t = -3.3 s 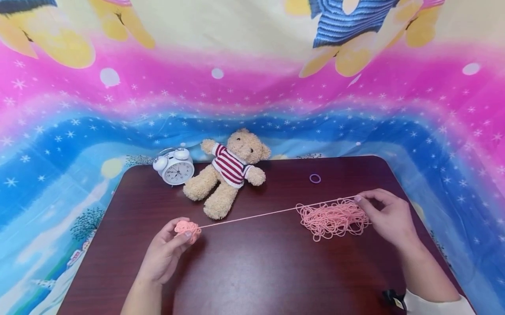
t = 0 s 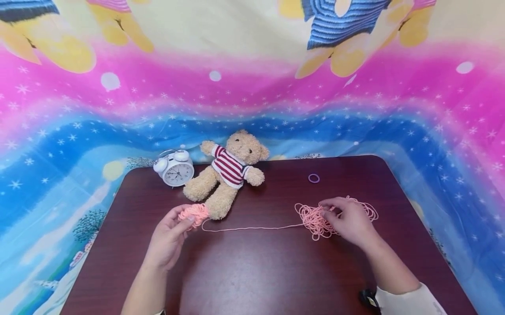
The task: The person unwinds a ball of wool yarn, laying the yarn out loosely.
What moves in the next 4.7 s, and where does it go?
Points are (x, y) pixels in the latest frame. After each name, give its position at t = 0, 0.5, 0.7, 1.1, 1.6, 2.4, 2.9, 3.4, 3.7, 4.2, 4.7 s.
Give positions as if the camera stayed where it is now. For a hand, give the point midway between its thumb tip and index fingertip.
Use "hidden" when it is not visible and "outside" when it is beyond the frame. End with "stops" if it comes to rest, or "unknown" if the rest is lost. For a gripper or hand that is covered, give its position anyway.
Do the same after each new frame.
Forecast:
ball of pink yarn: (195, 214) (224, 219) (232, 222) (240, 224) (236, 223) (210, 218) (194, 217) (182, 218) (176, 220) (162, 219) (147, 224)
left hand: (190, 212) (219, 217) (226, 219) (235, 221) (230, 221) (205, 215) (189, 214) (178, 215) (171, 216) (156, 216) (140, 219)
right hand: (317, 208) (277, 219) (262, 225) (248, 232) (254, 226) (288, 208) (310, 203) (342, 200) (361, 198) (389, 196) (404, 197)

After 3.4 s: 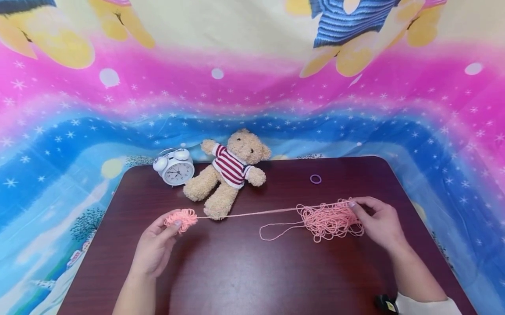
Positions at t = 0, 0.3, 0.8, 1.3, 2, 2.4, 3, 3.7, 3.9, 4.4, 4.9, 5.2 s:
ball of pink yarn: (182, 219) (177, 221) (162, 220) (147, 225) (131, 226) (118, 227) (125, 226) (150, 224) (159, 221) (178, 221) (200, 224) (214, 224)
left hand: (178, 215) (171, 216) (156, 216) (139, 220) (120, 224) unknown
right hand: (345, 203) (365, 201) (393, 199) (408, 199) (416, 200) (420, 202) (393, 205) (360, 207) (352, 207) (326, 207) (288, 211) (266, 220)

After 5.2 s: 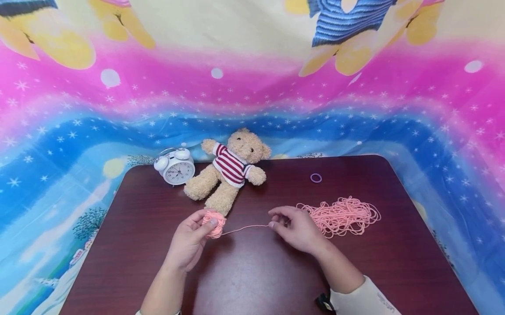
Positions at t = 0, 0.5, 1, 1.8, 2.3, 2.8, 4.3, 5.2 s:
ball of pink yarn: (214, 223) (230, 229) (228, 230) (216, 231) (208, 236) (209, 236) (162, 220) (124, 227)
left hand: (213, 216) (229, 221) (226, 222) (212, 223) (203, 223) (200, 222) (156, 214) (116, 222)
right hand: (266, 219) (240, 230) (238, 233) (274, 213) (302, 205) (319, 201) (377, 200) (409, 200)

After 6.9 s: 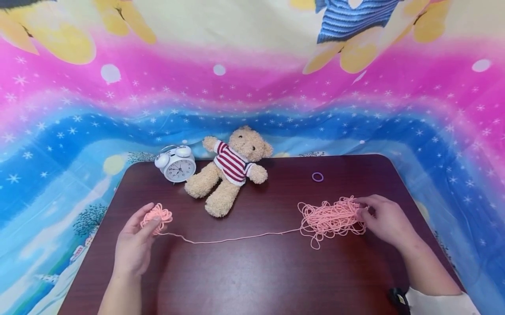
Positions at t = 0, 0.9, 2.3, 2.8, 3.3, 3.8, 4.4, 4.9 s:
ball of pink yarn: (157, 218) (188, 209) (233, 219) (220, 215) (203, 210) (198, 211) (189, 215) (169, 212)
left hand: (154, 209) (180, 206) (230, 215) (217, 212) (197, 203) (186, 203) (172, 202) (153, 204)
right hand: (353, 205) (310, 206) (237, 231) (243, 232) (255, 240) (269, 240) (305, 229) (350, 216)

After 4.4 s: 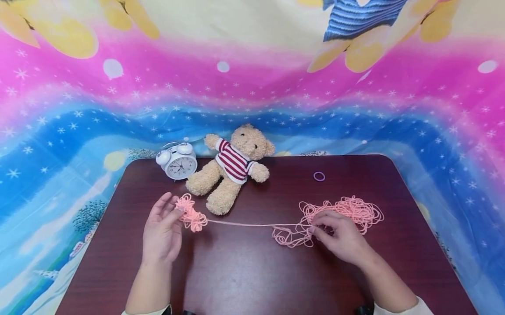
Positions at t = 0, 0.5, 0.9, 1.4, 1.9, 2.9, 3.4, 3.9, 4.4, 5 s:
ball of pink yarn: (190, 214) (171, 210) (156, 214) (147, 211) (127, 212) (149, 210) (164, 209) (184, 207) (201, 209) (217, 212)
left hand: (173, 200) (155, 201) (139, 204) (125, 205) (104, 208) (129, 204) (146, 201) (166, 201) (183, 199) (201, 202)
right hand: (307, 229) (352, 216) (386, 204) (402, 204) (407, 200) (361, 204) (343, 204) (310, 206) (271, 214) (232, 219)

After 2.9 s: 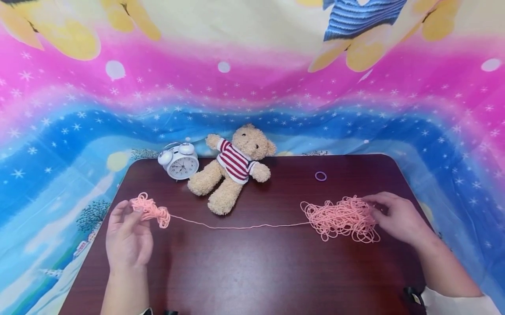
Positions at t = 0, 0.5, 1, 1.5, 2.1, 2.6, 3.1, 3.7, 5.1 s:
ball of pink yarn: (151, 210) (166, 208) (185, 207) (202, 209) (218, 212) (216, 213) (200, 209) (188, 208) (174, 215)
left hand: (131, 204) (148, 201) (167, 200) (185, 199) (202, 202) (200, 202) (185, 201) (170, 200) (158, 204)
right hand: (363, 204) (345, 204) (311, 206) (272, 214) (233, 219) (228, 223) (244, 227) (285, 220) (378, 203)

